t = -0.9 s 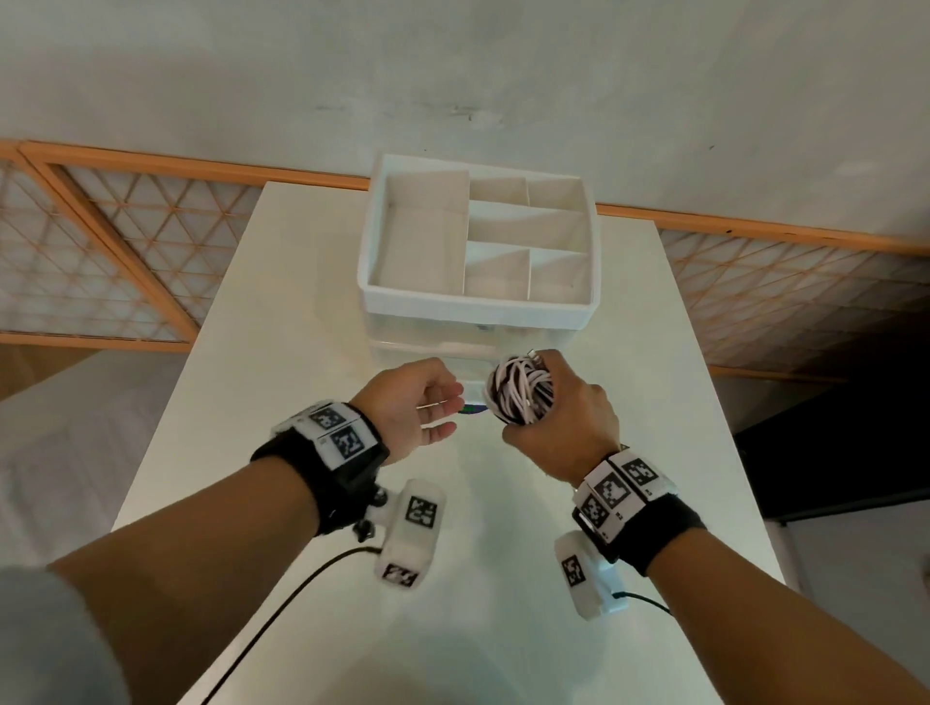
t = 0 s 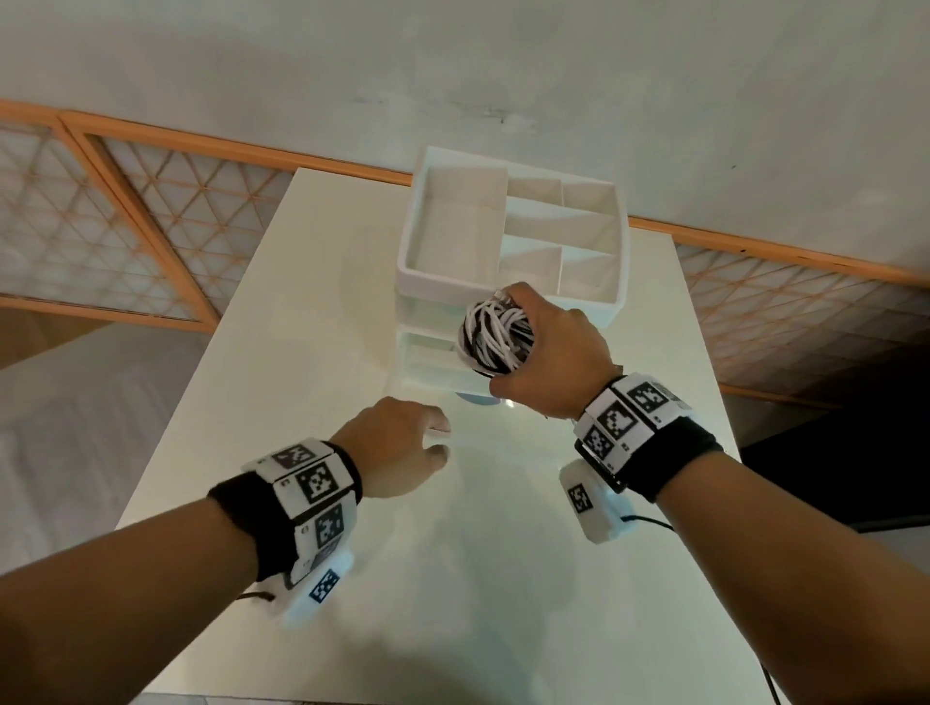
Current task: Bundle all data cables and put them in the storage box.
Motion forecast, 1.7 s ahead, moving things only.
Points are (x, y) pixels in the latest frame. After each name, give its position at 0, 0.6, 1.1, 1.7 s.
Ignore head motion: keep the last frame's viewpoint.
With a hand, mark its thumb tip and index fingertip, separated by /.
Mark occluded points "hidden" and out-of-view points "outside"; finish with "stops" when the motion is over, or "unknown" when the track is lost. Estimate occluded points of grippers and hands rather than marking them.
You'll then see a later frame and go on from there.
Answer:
bundle of black and white data cables: (494, 336) (471, 394) (487, 399) (497, 390)
left hand: (445, 445)/(451, 421) (462, 404)/(477, 360) (455, 400)/(467, 378) (463, 400)/(468, 373)
right hand: (489, 382)/(498, 301) (465, 428)/(458, 369) (462, 466)/(475, 392) (484, 432)/(489, 405)

